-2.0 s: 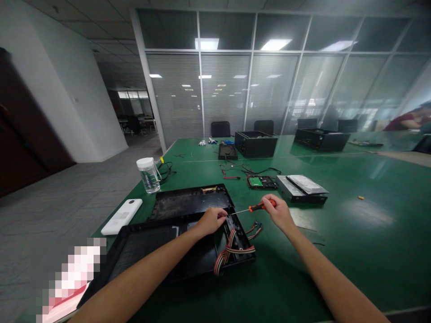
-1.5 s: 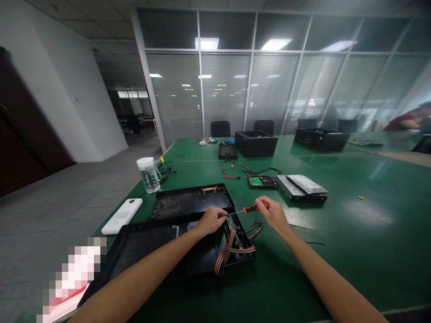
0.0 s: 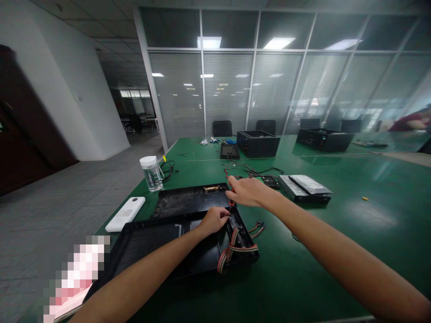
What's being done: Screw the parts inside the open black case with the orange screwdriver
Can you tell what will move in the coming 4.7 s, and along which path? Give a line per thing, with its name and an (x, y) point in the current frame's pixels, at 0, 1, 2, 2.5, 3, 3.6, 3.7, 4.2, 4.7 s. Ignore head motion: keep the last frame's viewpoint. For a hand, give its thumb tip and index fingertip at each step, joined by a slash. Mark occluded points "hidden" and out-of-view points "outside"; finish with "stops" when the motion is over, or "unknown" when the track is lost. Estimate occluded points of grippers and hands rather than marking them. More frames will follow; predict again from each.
orange and black screwdriver: (232, 203) (258, 190) (267, 305) (277, 290) (269, 245) (262, 212) (263, 212) (260, 210) (264, 209)
black case panel with ribbon cable: (182, 249) (182, 249) (187, 252) (191, 262) (184, 201) stops
black case cover with small gold board: (193, 200) (193, 200) (196, 201) (193, 196) (178, 250) (187, 252) stops
left hand: (227, 218)/(231, 217) (225, 215)/(227, 216) (201, 210)/(193, 216) (194, 210)/(200, 205) (182, 306)/(188, 309) (223, 249)/(221, 242) (233, 237)/(232, 227) (235, 231)/(235, 231) (232, 222)/(231, 226)
right hand: (225, 191)/(234, 189) (269, 191)/(264, 194) (264, 288)/(253, 272) (280, 281)/(272, 280) (239, 222)/(227, 213) (262, 210)/(254, 205) (262, 209)/(254, 205) (257, 209)/(249, 202) (259, 206)/(254, 203)

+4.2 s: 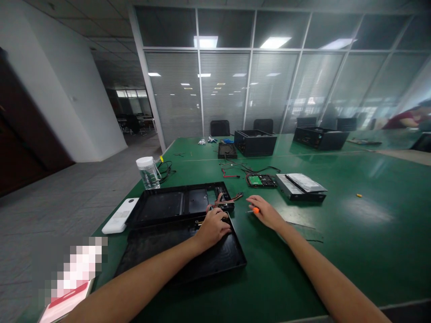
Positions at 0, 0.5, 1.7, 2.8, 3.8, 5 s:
orange and black screwdriver: (256, 210) (259, 209) (241, 213) (229, 208) (229, 207) (265, 204)
left hand: (231, 231)/(231, 231) (228, 222)/(227, 226) (223, 224)/(226, 218) (223, 225)/(225, 219) (223, 225)/(223, 220) (230, 236)/(233, 223)
right hand: (253, 208)/(245, 201) (255, 206)/(249, 203) (252, 204)/(252, 211) (224, 196)/(234, 194) (225, 195)/(235, 194) (254, 209)/(259, 220)

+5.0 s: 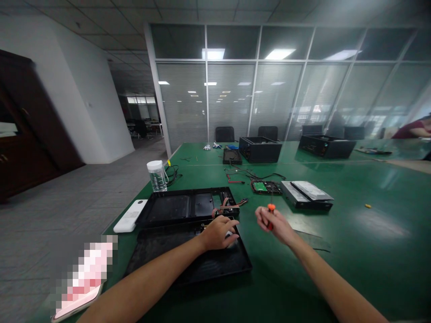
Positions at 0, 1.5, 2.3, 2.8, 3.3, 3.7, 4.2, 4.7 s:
orange and black screwdriver: (271, 207) hidden (259, 212) (258, 210) (260, 202) (256, 213) (252, 214) (252, 215)
black case panel with ribbon cable: (189, 206) (188, 258) (188, 251) stops
black case cover with small gold board: (189, 253) (199, 208) stops
left hand: (238, 238)/(241, 225) (199, 308)/(203, 305) (219, 231)/(217, 234) (233, 221)/(232, 226) (233, 223)/(235, 224) stops
right hand: (261, 212)/(265, 223) (255, 216)/(251, 210) (256, 214)/(258, 220) (256, 213)/(256, 217) (264, 213)/(264, 206) (269, 203)/(268, 208) (263, 208)/(262, 210) (264, 208)/(263, 211)

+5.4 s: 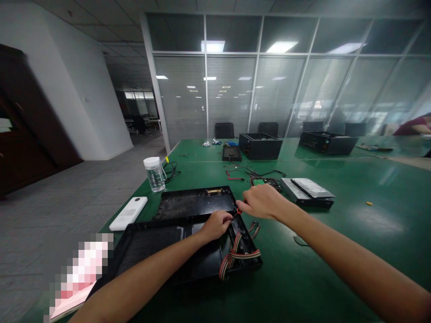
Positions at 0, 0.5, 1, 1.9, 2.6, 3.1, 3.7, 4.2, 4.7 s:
orange and black screwdriver: (239, 211) (235, 207) (234, 207) (263, 208) (266, 259) (293, 318) (275, 241) (267, 210) (264, 210)
black case panel with ribbon cable: (183, 251) (183, 251) (183, 251) (183, 251) (183, 253) (193, 269) (184, 205) (187, 203) (187, 203)
black case cover with small gold board: (196, 203) (196, 203) (196, 203) (196, 203) (197, 203) (196, 201) (187, 257) (192, 247) (191, 247)
left hand: (230, 222)/(234, 223) (229, 223)/(232, 224) (229, 222)/(232, 223) (229, 222)/(233, 221) (213, 221)/(205, 218) (201, 219)/(202, 215) (188, 311)/(191, 307) (216, 258)/(214, 249) (237, 227)/(237, 226)
right hand: (238, 202)/(249, 202) (226, 196)/(239, 196) (230, 191)/(239, 192) (276, 198)/(268, 188) (255, 260)/(254, 259) (283, 301)/(281, 299) (236, 218)/(230, 215) (265, 210)/(264, 193) (261, 211)/(264, 208)

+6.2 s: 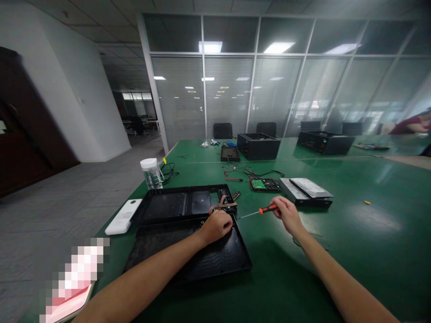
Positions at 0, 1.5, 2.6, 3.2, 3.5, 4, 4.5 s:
orange and black screwdriver: (261, 211) (234, 208) (242, 209) (274, 206) (250, 309) (267, 296) (259, 257)
black case panel with ribbon cable: (184, 205) (184, 205) (184, 205) (184, 205) (184, 206) (181, 204) (177, 261)
black case cover with small gold board: (188, 251) (188, 251) (188, 251) (188, 251) (188, 257) (200, 256) (196, 202)
left hand: (232, 225)/(232, 227) (231, 226)/(230, 221) (230, 225)/(231, 222) (234, 234)/(238, 228) (210, 211)/(207, 208) (196, 219)/(195, 214) (192, 302)/(191, 296)
right hand: (274, 200)/(270, 205) (228, 195)/(236, 195) (245, 195)/(253, 206) (257, 213)/(260, 220) (260, 298)/(249, 290) (276, 287)/(261, 284) (244, 216)/(238, 205)

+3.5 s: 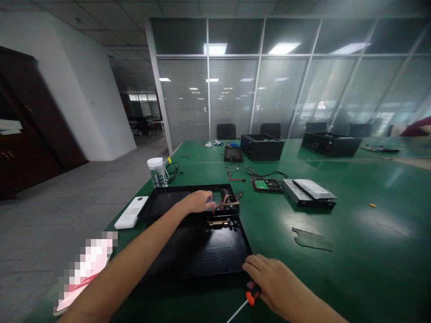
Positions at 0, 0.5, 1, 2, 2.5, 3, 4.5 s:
orange and black screwdriver: (251, 297) (266, 287) (260, 252) (252, 209) (248, 213) (256, 206) (244, 211)
black case panel with ribbon cable: (189, 203) (187, 201) (184, 251) (186, 245) stops
black case cover with small gold board: (193, 250) (204, 250) (200, 200) stops
left hand: (214, 208)/(212, 205) (201, 215)/(200, 211) (198, 286)/(197, 281) (209, 230)/(206, 231) (231, 218)/(232, 220) (232, 219)/(234, 220) (231, 220)/(236, 220)
right hand: (260, 288)/(250, 280) (275, 279)/(261, 276) (246, 214)/(241, 203) (249, 212)/(251, 219) (244, 219)/(249, 228) (251, 209)/(255, 219) (246, 204)/(257, 209)

